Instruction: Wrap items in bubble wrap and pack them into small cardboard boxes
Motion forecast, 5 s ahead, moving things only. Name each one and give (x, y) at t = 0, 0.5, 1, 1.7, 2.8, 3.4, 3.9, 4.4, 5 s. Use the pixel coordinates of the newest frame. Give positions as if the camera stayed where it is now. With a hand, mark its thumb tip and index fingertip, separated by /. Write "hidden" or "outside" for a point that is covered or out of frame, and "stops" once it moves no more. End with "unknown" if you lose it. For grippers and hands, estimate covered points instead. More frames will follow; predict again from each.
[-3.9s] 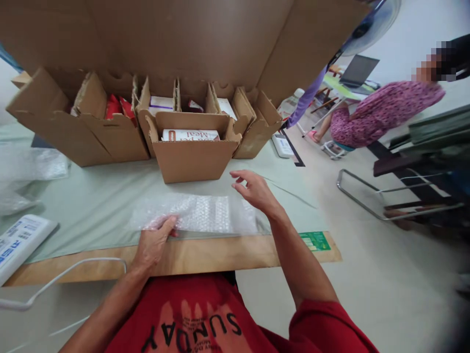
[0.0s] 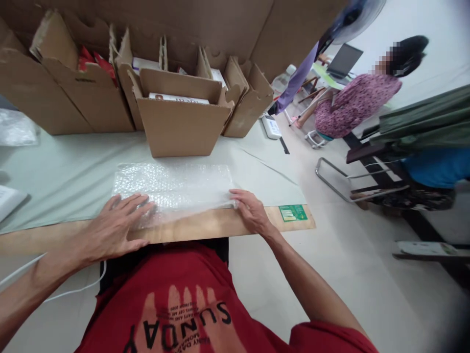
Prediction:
long bubble wrap sheet: (175, 192) (175, 186) (176, 190) (165, 194) (139, 198) (134, 172) (133, 171) (134, 171) (139, 179)
left hand: (143, 233)/(152, 204) (126, 193)/(123, 195) (128, 187)/(121, 188) (100, 154)/(95, 157) (113, 218)/(128, 210) (121, 191)/(116, 179) (118, 202)/(121, 187) (116, 205)/(128, 193) (121, 191)/(121, 184)
right hand: (237, 200)/(228, 199) (241, 213)/(238, 191) (232, 189)/(232, 189) (202, 209)/(204, 205) (154, 201)/(145, 222) (151, 204)/(143, 197) (146, 202)/(143, 198) (145, 198)/(143, 200) (149, 196)/(146, 180)

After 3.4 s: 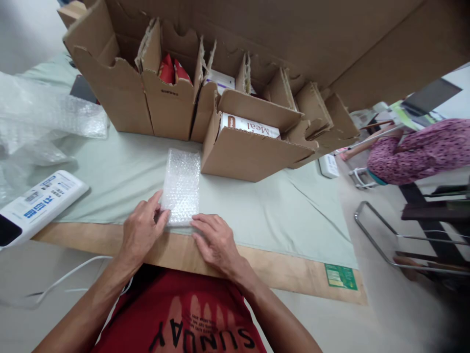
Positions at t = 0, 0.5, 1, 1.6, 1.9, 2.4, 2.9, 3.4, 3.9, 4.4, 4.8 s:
long bubble wrap sheet: (181, 189) (180, 189) (181, 189) (184, 199) (185, 195) (184, 221) (216, 232) (368, 160) (304, 134) (291, 139) (286, 139)
left hand: (166, 208)/(163, 192) (163, 222)/(169, 208) (159, 223)/(173, 213) (167, 209)/(165, 198) (164, 208)/(155, 194) (183, 221)/(180, 208) (212, 236)/(213, 220) (270, 182)/(281, 153) (261, 151)/(266, 144) (258, 147)/(264, 144) (259, 149)/(267, 139)
right hand: (194, 233)/(186, 223) (187, 226)/(183, 219) (188, 224)/(185, 224) (192, 222)/(193, 204) (189, 216)/(185, 208) (197, 224)/(200, 211) (235, 227)/(229, 226) (389, 161)/(367, 158) (297, 132)/(297, 122) (285, 143)/(292, 133) (279, 142)/(285, 130)

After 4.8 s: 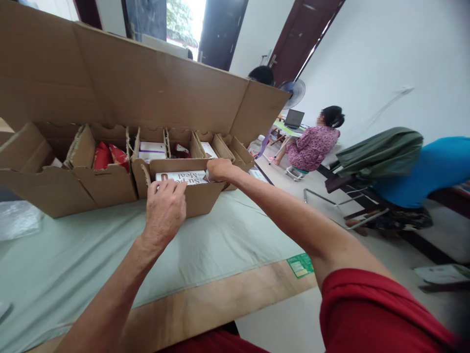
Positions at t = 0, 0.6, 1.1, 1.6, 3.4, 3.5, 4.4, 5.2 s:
small cardboard box with Super Meal carton: (184, 189) (182, 190) (168, 190) (174, 195) hidden (271, 183) (249, 162) (249, 162)
small cardboard box with red snack bag: (239, 155) (239, 155) (239, 155) (239, 155) (239, 155) (239, 155) (239, 155) (282, 247)
left hand: (182, 194)/(187, 185) (173, 196)/(155, 176) (150, 197)/(136, 179) (156, 212)/(134, 190) (210, 258)/(217, 244) (210, 258)/(217, 246) (210, 256)/(217, 249) (222, 262)/(214, 234)
right hand: (204, 179)/(206, 170) (211, 191)/(209, 179) (212, 193)/(208, 177) (217, 198)/(211, 180) unknown

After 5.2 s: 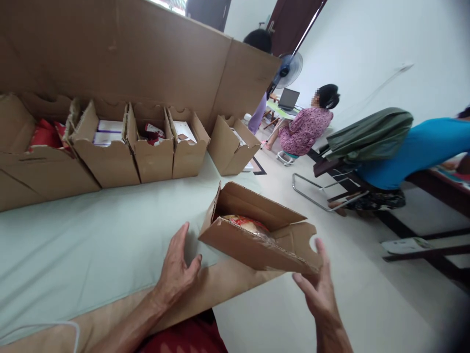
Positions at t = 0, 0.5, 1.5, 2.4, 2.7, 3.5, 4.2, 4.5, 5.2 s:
small cardboard box with red snack bag: (257, 233) (166, 198) (133, 175) stops
short bubble wrap sheet: hidden hidden hidden (106, 224) (144, 250) (155, 251) (161, 251) (159, 252) (156, 254)
left hand: (193, 252)/(186, 223) (140, 238)/(128, 220) (115, 272)/(119, 245) (85, 288)/(97, 280) (89, 299)/(88, 311) (109, 292)/(116, 279) (127, 257)/(115, 241) (128, 260)/(120, 247) (140, 266)/(136, 260)
right hand: (291, 266)/(307, 238) (203, 219)/(204, 201) (50, 237)/(34, 243) (152, 228)/(158, 228) (191, 269)/(191, 263) (193, 255)/(188, 258) (194, 245)/(197, 228) (188, 237)/(186, 223) (184, 216)/(181, 214)

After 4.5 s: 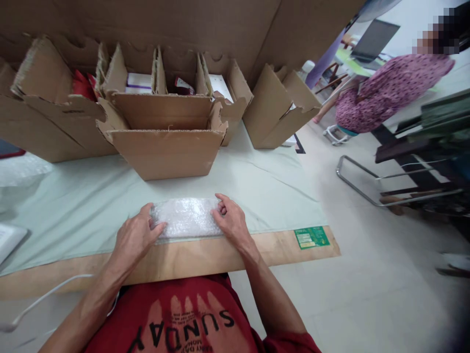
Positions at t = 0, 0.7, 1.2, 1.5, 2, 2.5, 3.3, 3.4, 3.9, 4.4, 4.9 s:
small cardboard box with red snack bag: (166, 139) (166, 139) (166, 139) (166, 139) (166, 139) (166, 139) (166, 139) (166, 139) (172, 137) (174, 147) (171, 142)
short bubble wrap sheet: (187, 218) (185, 220) (186, 225) (191, 219) (190, 218) (190, 212) (190, 218) (192, 212) (270, 74) (138, 132) (139, 146)
left hand: (161, 219)/(153, 207) (171, 228)/(168, 221) (181, 245)/(179, 243) (164, 258)/(158, 226) (180, 230)/(178, 215) (173, 235)/(170, 224) (191, 222)/(192, 211) (185, 210)/(177, 184) (150, 167)/(157, 161) (154, 174)/(163, 169) (153, 173)/(161, 167)
right hand: (215, 210)/(214, 195) (213, 188)/(210, 186) (192, 263)/(177, 245) (201, 252)/(188, 244) (211, 248)/(205, 235) (201, 233)/(196, 224) (198, 227)/(199, 223) (204, 220)/(207, 223) (257, 106)/(262, 85) (142, 124)/(154, 138) (143, 137)/(142, 143)

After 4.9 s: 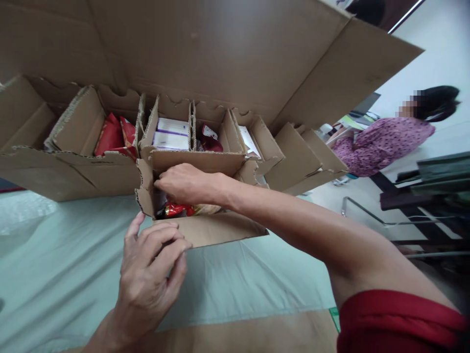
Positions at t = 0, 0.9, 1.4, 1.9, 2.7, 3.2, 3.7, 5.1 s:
small cardboard box with red snack bag: (200, 204) (202, 204) (168, 195) (118, 219) (244, 244) (281, 218) (289, 207) (281, 167)
short bubble wrap sheet: (159, 199) (179, 194) (104, 183) (53, 215) (232, 264) (272, 226) (283, 216) hidden
left hand: (178, 248)/(191, 247) (179, 226)/(165, 201) (120, 256)/(98, 219) (68, 306)/(11, 245) (228, 318)/(211, 274) (270, 257)/(259, 231) (283, 252)/(266, 224) (278, 211)/(272, 185)
right hand: (165, 188)/(162, 193) (256, 213)/(245, 185) (327, 242)/(282, 170) (310, 271)/(263, 180) (338, 241)/(300, 217) unknown

